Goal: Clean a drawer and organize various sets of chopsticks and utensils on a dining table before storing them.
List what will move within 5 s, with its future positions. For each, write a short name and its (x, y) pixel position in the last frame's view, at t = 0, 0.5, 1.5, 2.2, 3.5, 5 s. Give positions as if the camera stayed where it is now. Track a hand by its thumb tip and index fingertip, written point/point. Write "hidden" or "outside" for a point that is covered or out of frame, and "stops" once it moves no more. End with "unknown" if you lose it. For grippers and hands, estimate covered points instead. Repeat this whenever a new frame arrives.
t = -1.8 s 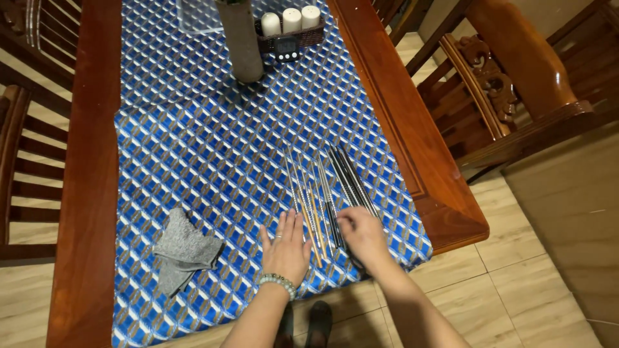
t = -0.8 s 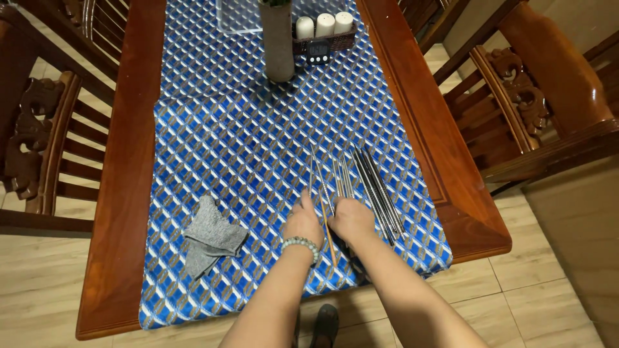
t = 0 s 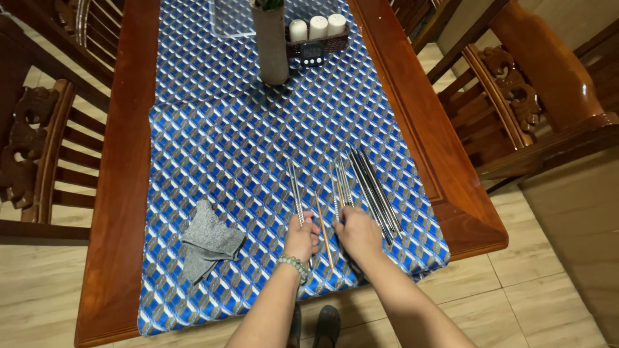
bunch of silver metal chopsticks: (300, 210) (312, 211) (317, 213) (327, 213) (348, 208) (345, 194)
left hand: (309, 218)/(312, 215) (313, 209)/(320, 207) (322, 214)/(325, 211) (335, 219)/(333, 214) (357, 218)/(351, 208) (354, 214)/(351, 199)
right hand: (334, 221)/(342, 220) (328, 229)/(330, 229) (342, 227)/(343, 230) (360, 225)/(364, 226) (386, 226)/(391, 225) (359, 222)/(366, 219)

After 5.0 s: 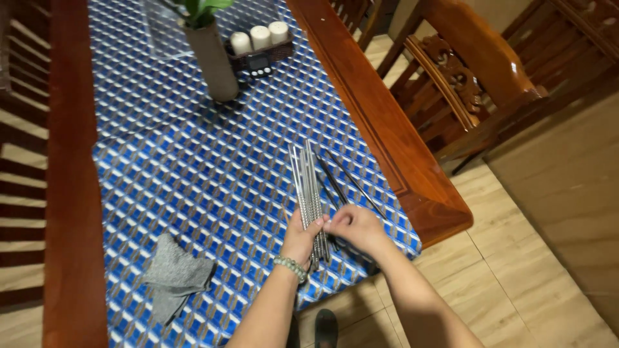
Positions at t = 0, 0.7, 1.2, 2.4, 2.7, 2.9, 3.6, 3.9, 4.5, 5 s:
bunch of silver metal chopsticks: (310, 201) (270, 223) (324, 216) outside outside outside outside outside outside outside
left hand: (322, 219)/(317, 205) (281, 241)/(277, 220) (306, 251)/(308, 249) outside outside outside outside outside outside outside
right hand: (329, 227)/(335, 222) (247, 235)/(243, 234) (323, 193)/(314, 192) outside outside outside outside outside outside outside

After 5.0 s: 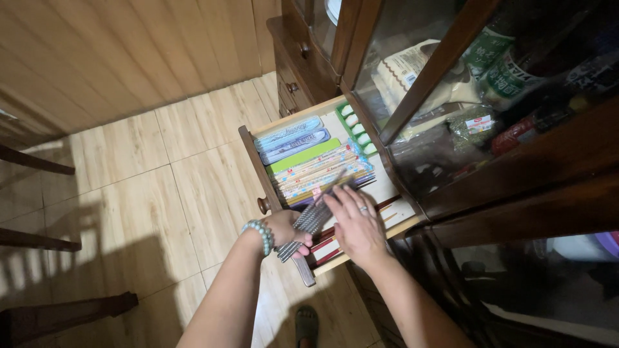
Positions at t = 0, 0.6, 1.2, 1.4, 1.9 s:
bunch of silver metal chopsticks: (315, 217) (334, 211) (336, 211) (336, 208) (334, 205)
left hand: (310, 236)/(311, 233) (326, 229)/(326, 227) (325, 231)/(320, 199) (323, 225)/(320, 203) (318, 231)/(319, 228)
right hand: (339, 222)/(329, 196) (339, 211)/(329, 199) (340, 211)/(334, 203) (340, 210)/(334, 202) (347, 207)/(334, 195)

